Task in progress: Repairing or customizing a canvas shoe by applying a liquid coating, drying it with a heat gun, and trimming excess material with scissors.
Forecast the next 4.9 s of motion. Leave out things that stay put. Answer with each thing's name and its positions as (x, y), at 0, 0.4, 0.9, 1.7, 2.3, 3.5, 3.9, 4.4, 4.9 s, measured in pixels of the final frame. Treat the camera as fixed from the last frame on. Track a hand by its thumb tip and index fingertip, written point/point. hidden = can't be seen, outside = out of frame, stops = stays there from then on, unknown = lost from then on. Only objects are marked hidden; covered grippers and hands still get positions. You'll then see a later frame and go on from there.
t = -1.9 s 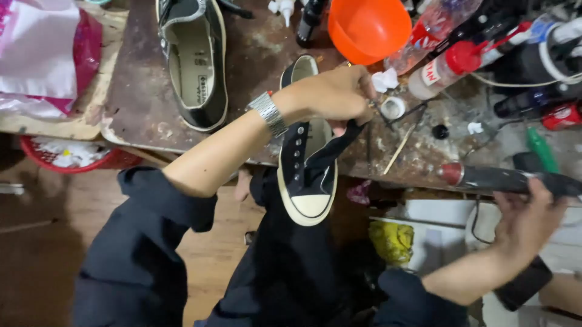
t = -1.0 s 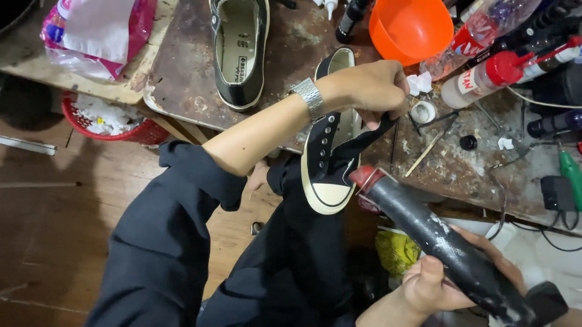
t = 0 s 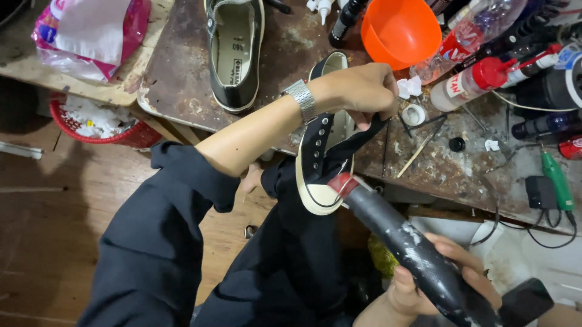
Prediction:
black heat gun with red nozzle: (414, 253) (413, 253) (434, 253) (435, 247) (425, 240) (381, 237) (376, 239) (402, 236) (430, 264)
black canvas sneaker with white toe cap: (326, 141) (330, 140) (339, 141) (335, 140) (324, 141) (315, 139) (313, 141) (316, 139) (343, 142)
left hand: (386, 115)/(390, 110) (390, 114)/(396, 102) (394, 117)/(402, 102) (393, 117)/(401, 101) (382, 115)/(385, 104) (375, 114)/(375, 107) (374, 116)/(374, 107) (376, 112)/(377, 111) (384, 112)/(396, 104)
right hand: (405, 268)/(469, 275) (401, 270)/(465, 277) (414, 270)/(482, 289) (417, 267)/(487, 285) (423, 270)/(484, 274) (375, 264)/(431, 272) (370, 262)/(428, 273) (392, 265)/(462, 266) (425, 286)/(479, 297)

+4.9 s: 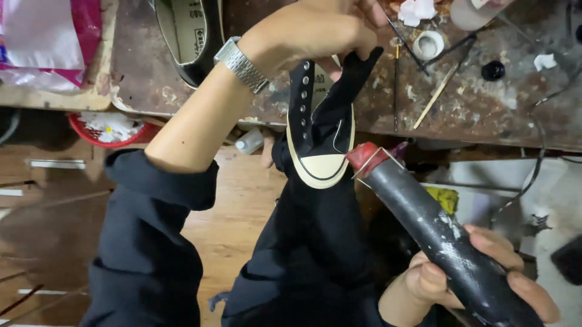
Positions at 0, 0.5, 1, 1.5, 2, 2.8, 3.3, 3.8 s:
black heat gun with red nozzle: (443, 238) (418, 237) (416, 238) (417, 228) (422, 225) (423, 224) (418, 228) (412, 224)
right hand: (438, 265)/(509, 276) (399, 252)/(470, 256) (396, 255)/(477, 254) (391, 238)/(450, 227) (392, 235)/(476, 250) (393, 240)/(473, 239) (394, 243)/(479, 246) (388, 231)/(464, 227)

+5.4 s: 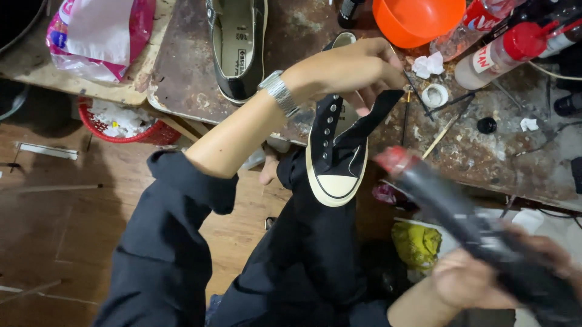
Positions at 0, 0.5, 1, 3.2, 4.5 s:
black heat gun with red nozzle: (482, 232) (526, 192) (547, 172) (504, 145) (504, 145)
left hand: (401, 84)/(395, 76) (292, 106)/(289, 91) (292, 144)/(294, 145) (357, 207)/(362, 215) (331, 149)/(313, 139)

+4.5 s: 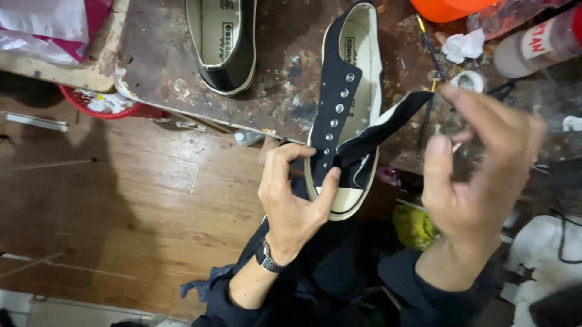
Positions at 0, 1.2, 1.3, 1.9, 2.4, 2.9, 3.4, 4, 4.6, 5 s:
black canvas sneaker with white toe cap: (349, 114) (353, 113) (353, 115) (348, 121) (351, 127) (351, 127) (349, 128) (350, 119) (351, 120) (348, 116)
left hand: (333, 169)/(311, 156) (320, 173)/(319, 132) (323, 173)/(317, 124) (317, 173)/(274, 128) (315, 162)/(264, 126) (305, 161)/(275, 125) (311, 164)/(304, 142) (310, 168)/(298, 143) (313, 169)/(303, 143) (325, 168)/(311, 146)
right hand: (440, 130)/(459, 101) (403, 144)/(432, 56) (404, 138)/(433, 42) (349, 111)/(310, 80) (331, 122)/(322, 119) (310, 121)/(313, 99) (303, 121)/(296, 72) (348, 155)/(329, 117) (389, 143)/(387, 85) (469, 152)/(519, 114)

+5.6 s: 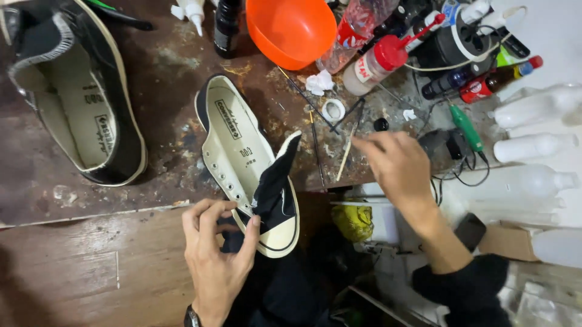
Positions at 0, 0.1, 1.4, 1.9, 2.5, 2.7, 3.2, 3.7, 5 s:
black canvas sneaker with white toe cap: (247, 165) (248, 166) (253, 165) (255, 165) (237, 169) (229, 174) (224, 173) stops
wooden-handled paintbrush: (350, 144) (350, 144) (451, 120) (444, 117) (447, 245) (348, 252) (317, 250) (313, 255) (310, 257)
left hand: (254, 217)/(235, 204) (254, 218)/(236, 205) (258, 218)/(239, 202) (259, 218)/(238, 204) (248, 221)/(228, 207) (241, 223)/(222, 209) stops
right hand: (370, 147)/(356, 139) (365, 145)/(339, 140) (444, 120)/(454, 119) (432, 118)/(437, 118) (453, 220)/(484, 229) (350, 258)/(370, 255) (305, 253)/(326, 251) (301, 255)/(321, 256) (298, 259)/(318, 258)

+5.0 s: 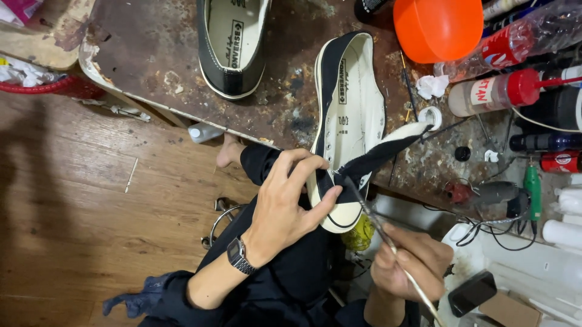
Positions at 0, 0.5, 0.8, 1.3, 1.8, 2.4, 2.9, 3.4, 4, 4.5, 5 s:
black canvas sneaker with white toe cap: (346, 131) (348, 130) (348, 130) (348, 131) (349, 132) (348, 131) (350, 131) (356, 133) (357, 134) (358, 134) (361, 133)
wooden-handled paintbrush: (394, 249) (394, 250) (389, 249) (389, 246) (390, 252) (394, 250) (406, 257) (412, 263) (416, 265) (417, 268) (408, 260)
left hand: (338, 187)/(325, 166) (338, 187)/(326, 166) (338, 187)/(326, 165) (340, 187)/(326, 166) (339, 187)/(326, 167) (338, 188)/(325, 167) (339, 189)/(339, 157) (341, 171)/(336, 157) (338, 171)/(329, 171) (329, 163)/(326, 175) (342, 163)/(337, 170)
right hand: (383, 246)/(404, 253) (382, 244)/(402, 250) (377, 244)/(398, 247) (377, 240)/(397, 248) (386, 250)/(400, 258) (380, 240)/(399, 247) (401, 254)/(421, 265) (407, 263)/(429, 277) (414, 273)/(435, 281) (419, 278)/(437, 287) (400, 256)/(420, 265)

